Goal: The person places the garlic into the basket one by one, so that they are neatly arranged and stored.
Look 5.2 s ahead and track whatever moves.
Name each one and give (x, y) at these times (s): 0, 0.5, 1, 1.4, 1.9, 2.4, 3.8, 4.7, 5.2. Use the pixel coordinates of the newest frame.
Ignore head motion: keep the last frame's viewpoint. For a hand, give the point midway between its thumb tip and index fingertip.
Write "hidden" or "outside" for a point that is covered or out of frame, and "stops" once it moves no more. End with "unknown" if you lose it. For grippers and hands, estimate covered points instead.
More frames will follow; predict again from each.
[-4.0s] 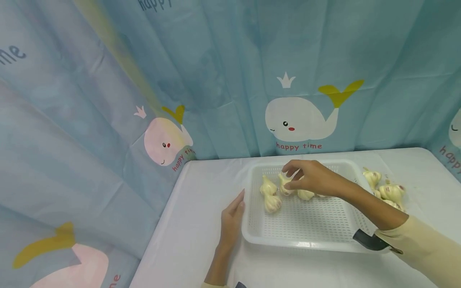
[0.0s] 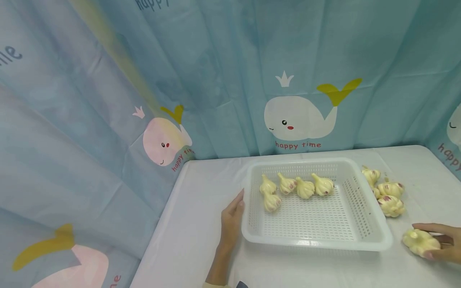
garlic bulb: hidden hidden (412, 216) (407, 203) (388, 189) (360, 178) (311, 162) (297, 173) (290, 184)

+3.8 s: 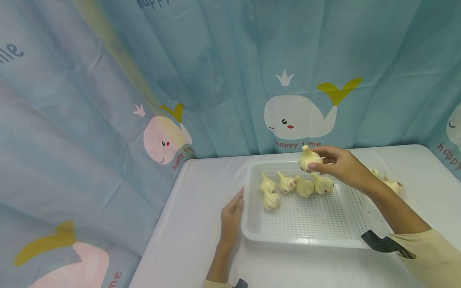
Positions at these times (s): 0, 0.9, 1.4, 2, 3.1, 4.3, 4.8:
garlic bulb: (310, 161) (296, 172) (290, 182) (287, 191) (294, 202) stops
right hand: (307, 158) (290, 171) (286, 181) (285, 193) (290, 200) (313, 178) (352, 169)

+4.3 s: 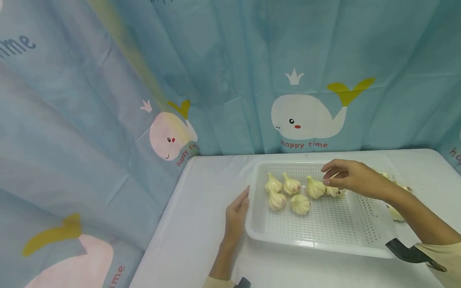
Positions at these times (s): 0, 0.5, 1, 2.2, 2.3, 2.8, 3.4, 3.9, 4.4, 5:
garlic bulb: (395, 214) (395, 214) (395, 214) (395, 214) (399, 208) (399, 211) (401, 212) (403, 214) (404, 217) (407, 209)
right hand: (320, 179) (361, 171) (385, 177) (404, 201) (403, 202) (398, 206) (397, 208) (395, 212) (395, 216) (403, 207)

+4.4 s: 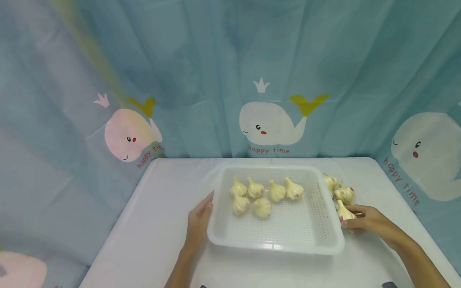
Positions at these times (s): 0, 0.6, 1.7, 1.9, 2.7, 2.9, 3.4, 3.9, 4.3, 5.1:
garlic bulb: (346, 217) (350, 209) (342, 188) (335, 185) (315, 177) (310, 174) (301, 165) (287, 170) (285, 180) (283, 196)
right hand: (342, 215) (348, 207) (339, 183) (332, 184) (310, 177) (306, 173) (297, 163) (282, 169) (278, 180) (281, 201)

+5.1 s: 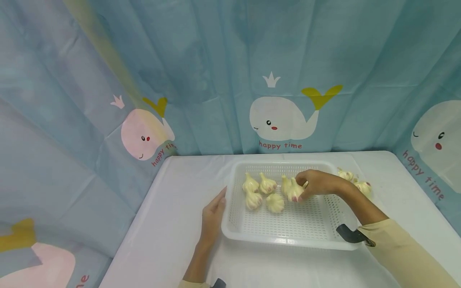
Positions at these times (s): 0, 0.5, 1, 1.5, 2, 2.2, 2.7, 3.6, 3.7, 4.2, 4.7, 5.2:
garlic bulb: (296, 191) (293, 197) (291, 202) stops
right hand: (294, 197) (295, 200) (293, 204) (294, 206) (292, 201) (291, 192) (302, 175) (350, 165) (354, 166) (362, 173) (361, 184) (368, 184)

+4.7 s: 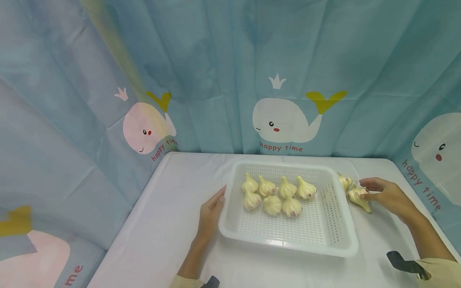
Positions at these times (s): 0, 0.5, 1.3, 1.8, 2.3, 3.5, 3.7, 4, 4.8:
garlic bulb: (359, 197) (361, 196) (365, 198) (370, 201) (371, 198) (354, 186) (350, 187) (343, 190) (322, 196)
right hand: (359, 190) (366, 190) (366, 195) (368, 198) (367, 196) (346, 184) (341, 185) (334, 189) (313, 194)

